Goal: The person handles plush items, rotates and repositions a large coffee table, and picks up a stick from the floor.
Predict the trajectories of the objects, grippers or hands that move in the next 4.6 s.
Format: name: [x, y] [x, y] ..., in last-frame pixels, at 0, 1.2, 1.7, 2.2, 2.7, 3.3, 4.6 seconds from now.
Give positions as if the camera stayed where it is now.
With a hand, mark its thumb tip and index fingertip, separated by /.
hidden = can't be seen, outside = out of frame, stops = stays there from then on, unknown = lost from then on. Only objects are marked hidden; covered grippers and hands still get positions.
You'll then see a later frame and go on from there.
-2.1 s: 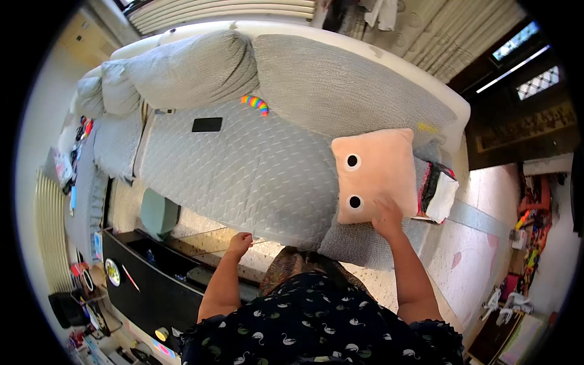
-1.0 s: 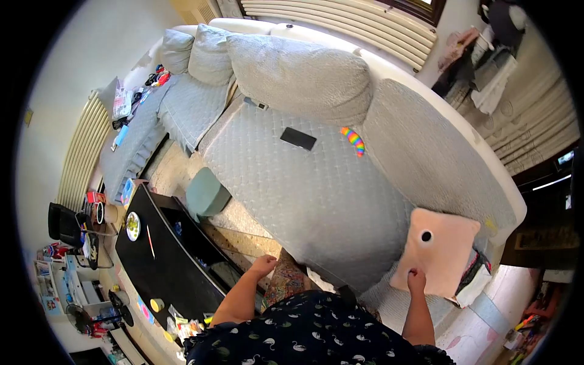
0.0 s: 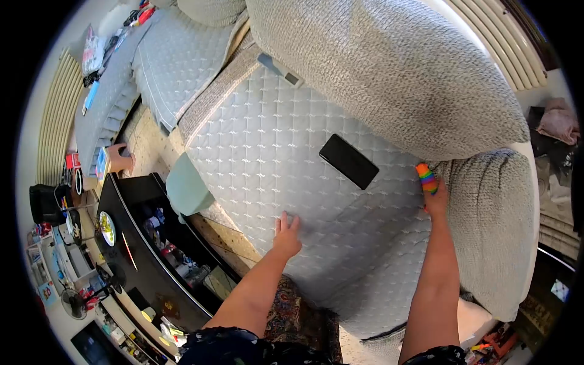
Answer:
rainbow slug toy: [427, 179] [312, 303] [224, 337] [197, 338] [188, 322] [190, 318] [179, 318]
left hand: [298, 243]/[297, 218] [310, 312]/[321, 304] [226, 344]/[223, 335] [194, 338]/[196, 338] [188, 321]/[187, 324] [185, 314]/[187, 319] [162, 308]/[164, 307]
right hand: [427, 192]/[439, 177] [309, 312]/[316, 296] [296, 354]/[294, 342] [331, 355]/[338, 348] [239, 348]/[242, 341] [251, 345]/[255, 339] [266, 338]/[272, 330]

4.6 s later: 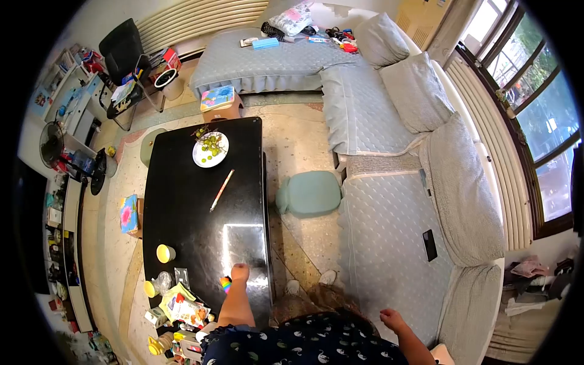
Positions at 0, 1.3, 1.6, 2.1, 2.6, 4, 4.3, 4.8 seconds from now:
teal plush elephant stool: [310, 194] [310, 194] [309, 195] [312, 198] [316, 205] [312, 70] [288, 53] [229, 39]
left hand: [246, 265]/[243, 265] [305, 233]/[298, 229] [304, 232]/[299, 231] [302, 232]/[297, 232] [300, 227]/[292, 226] [303, 62]/[299, 64] [285, 45]/[279, 47] [230, 28]/[224, 31]
right hand: [380, 316]/[380, 313] [285, 191]/[284, 185] [284, 184]/[280, 182] [294, 195]/[294, 197] [327, 191]/[327, 193] [319, 43]/[318, 40] [290, 31]/[289, 29] [233, 25]/[232, 25]

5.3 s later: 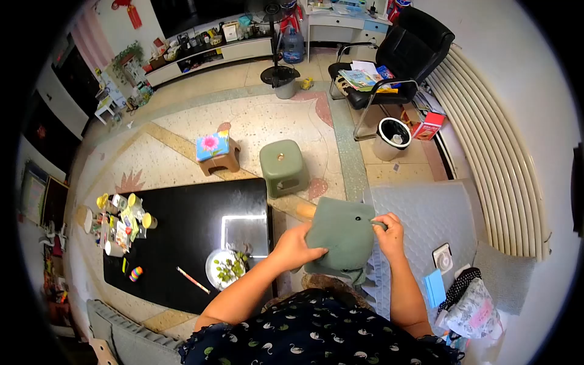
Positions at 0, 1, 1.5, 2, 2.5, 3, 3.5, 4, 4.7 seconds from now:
teal plush elephant stool: [341, 236] [347, 126] [350, 114] [337, 104] [325, 109] [328, 108] [318, 110] stops
left hand: [325, 249]/[321, 230] [268, 134]/[265, 131] [272, 130]/[270, 134] [298, 128]/[296, 133] [295, 140]/[294, 145] [330, 139]/[331, 145] [336, 144]/[337, 149] [333, 148]/[334, 152] [302, 145]/[304, 151]
right hand: [377, 225]/[378, 222] [360, 133]/[360, 132] [353, 119]/[354, 119] [341, 111]/[341, 111] [333, 114]/[333, 114] [338, 103]/[338, 103] [320, 101]/[319, 101] [315, 107]/[314, 105] [343, 96]/[342, 97]

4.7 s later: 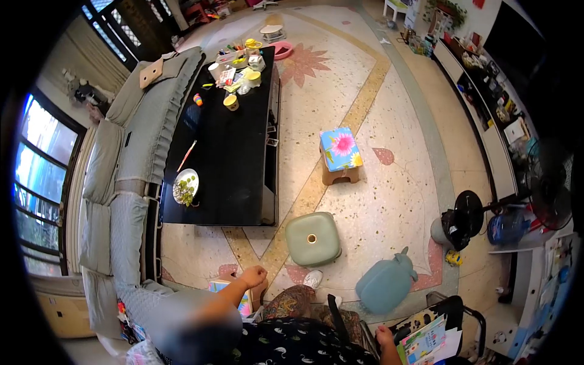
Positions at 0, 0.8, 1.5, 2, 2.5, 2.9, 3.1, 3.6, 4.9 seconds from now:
left hand: [267, 275]/[265, 275] [274, 299]/[274, 297] [281, 295]/[280, 291] [283, 285]/[283, 282] [288, 247]/[288, 247] [258, 210]/[258, 215] [245, 192]/[246, 194] [266, 161]/[267, 166] [312, 111]/[312, 116]
right hand: [375, 330]/[377, 328] [401, 353]/[402, 351] [397, 353]/[395, 354] [394, 349]/[394, 350] [412, 306]/[411, 303] [397, 217]/[398, 221] [383, 171]/[381, 170] [383, 145]/[382, 147] [416, 159]/[414, 162]

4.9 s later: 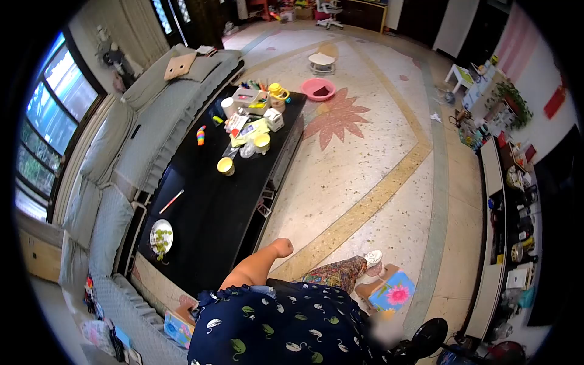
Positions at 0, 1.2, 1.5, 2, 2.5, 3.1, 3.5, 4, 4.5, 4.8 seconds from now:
left hand: [290, 250]/[289, 253] [198, 291]/[199, 293] [198, 327]/[201, 328] [206, 358]/[209, 359] outside outside outside [140, 343]/[143, 349] [154, 274]/[158, 278] [159, 273]/[166, 279]
right hand: [380, 323]/[377, 324] [300, 292]/[301, 285] [312, 309]/[310, 302] [303, 341]/[305, 337] outside outside [165, 362]/[173, 364] [164, 314]/[168, 319] [204, 301]/[203, 303] [211, 305]/[205, 304]

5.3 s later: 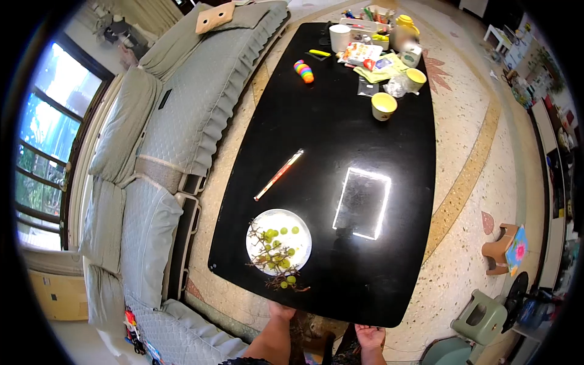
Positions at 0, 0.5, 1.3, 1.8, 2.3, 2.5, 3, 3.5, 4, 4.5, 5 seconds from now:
large black coffee table: [333, 151] [350, 171] [377, 174] [381, 167] [379, 166] [373, 153] stops
left hand: [272, 286]/[288, 279] [284, 289]/[295, 282] unknown
right hand: [384, 320]/[373, 312] [390, 314]/[384, 308] [414, 309]/[412, 309] [436, 306]/[434, 307] [433, 313]/[425, 306] [444, 334]/[429, 330] outside [485, 356]/[481, 355] [531, 320]/[526, 322] [559, 260]/[555, 263] [560, 193]/[559, 198]

